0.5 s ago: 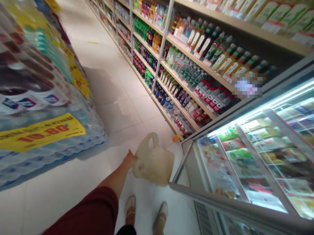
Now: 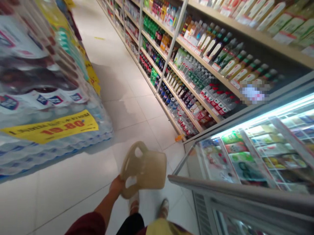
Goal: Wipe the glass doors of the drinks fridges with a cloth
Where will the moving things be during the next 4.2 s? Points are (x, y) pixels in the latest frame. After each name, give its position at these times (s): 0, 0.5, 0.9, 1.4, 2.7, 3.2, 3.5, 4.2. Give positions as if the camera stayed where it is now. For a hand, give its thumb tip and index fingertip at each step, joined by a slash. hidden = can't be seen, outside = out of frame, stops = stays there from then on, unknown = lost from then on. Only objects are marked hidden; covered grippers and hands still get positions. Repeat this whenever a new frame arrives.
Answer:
black-framed glass fridge door: hidden outside outside (296, 50) (294, 46) (276, 50) (272, 49) (280, 43)

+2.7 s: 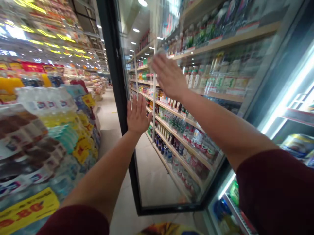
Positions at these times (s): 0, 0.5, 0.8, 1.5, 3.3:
beige patterned cloth: (157, 60) (176, 43) (193, 41) (226, 21) hidden
black-framed glass fridge door: (189, 104) (182, 108) (181, 107) (180, 104) (180, 116)
right hand: (164, 71)/(157, 55) (182, 55)/(179, 49) (201, 48)/(200, 28) (227, 35)/(228, 11) unknown

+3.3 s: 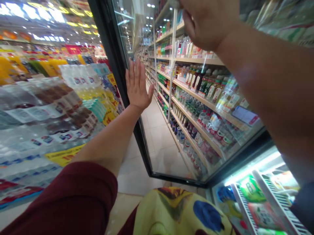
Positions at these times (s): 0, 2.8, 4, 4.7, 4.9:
beige patterned cloth: hidden (168, 10) (185, 56) (176, 73) (154, 11)
black-framed glass fridge door: (189, 91) (204, 92) stops
left hand: (156, 85)/(145, 65) (163, 60)/(177, 33) (170, 68)/(180, 52) (159, 80)/(172, 70) (162, 66)/(168, 42)

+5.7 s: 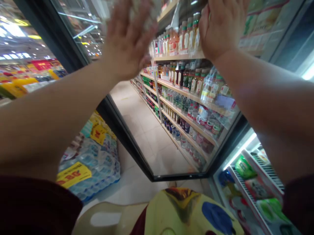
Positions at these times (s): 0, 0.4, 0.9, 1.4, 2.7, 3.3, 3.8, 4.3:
beige patterned cloth: (137, 13) (131, 12) (155, 71) (125, 38) (122, 6) (164, 44) (111, 6) (121, 29)
left hand: (146, 50)/(140, 9) (142, 63)/(145, 33) (142, 85)/(155, 70) (127, 75)/(135, 54) (139, 35)/outside (151, 68)/(163, 45) (125, 39)/outside (133, 78)/(134, 52)

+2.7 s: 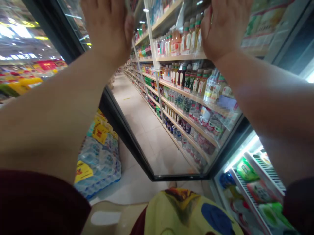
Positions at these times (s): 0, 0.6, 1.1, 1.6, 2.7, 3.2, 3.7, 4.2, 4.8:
beige patterned cloth: (125, 8) (166, 45) (114, 9) (124, 30) (159, 4) (153, 68) (132, 70) (125, 90) (176, 102)
left hand: (142, 36)/outside (153, 68)/(165, 46) (128, 40)/outside (135, 78)/(137, 53) (160, 29)/outside (144, 87)/(150, 76) (149, 97)/(147, 80) (143, 108)/(139, 92) (169, 109)/(179, 99)

